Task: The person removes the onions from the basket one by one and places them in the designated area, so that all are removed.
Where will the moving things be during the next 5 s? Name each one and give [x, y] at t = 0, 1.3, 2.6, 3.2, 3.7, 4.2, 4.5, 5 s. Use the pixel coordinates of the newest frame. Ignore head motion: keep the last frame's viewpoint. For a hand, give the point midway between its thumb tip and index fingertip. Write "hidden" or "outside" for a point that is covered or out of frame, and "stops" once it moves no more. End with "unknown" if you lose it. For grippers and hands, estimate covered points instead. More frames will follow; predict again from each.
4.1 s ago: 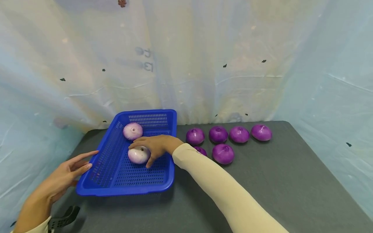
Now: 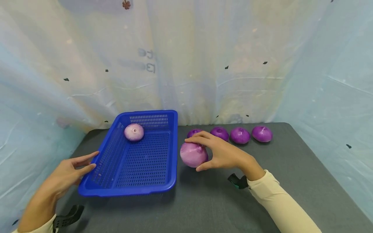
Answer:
pale pink onion: [194, 154] [236, 147] [249, 147] [248, 150] [248, 153] [249, 155] stops
right hand: [188, 157] [232, 150] [244, 147] [244, 151] [245, 155] [246, 156] [246, 156] [248, 152]

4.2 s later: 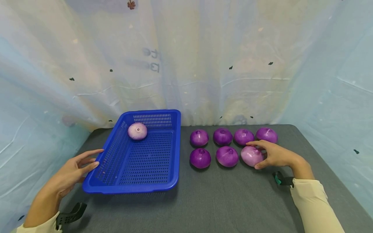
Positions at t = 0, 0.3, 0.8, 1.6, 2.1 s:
right hand: [249, 157] [249, 156] [251, 153] [216, 134] [170, 128]

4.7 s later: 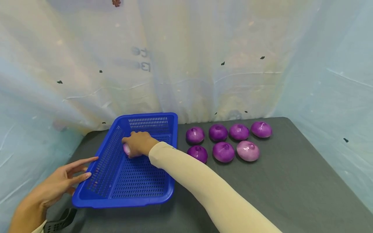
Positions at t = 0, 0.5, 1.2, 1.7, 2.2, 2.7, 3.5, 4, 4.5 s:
purple onion with pale underside: [131, 148] [137, 148] [146, 153] [140, 155] [130, 152] [132, 149] [168, 145] [194, 148] [212, 139]
right hand: [122, 150] [132, 148] [138, 155] [136, 157] [124, 153] [128, 150] [164, 146] [190, 149] [209, 140]

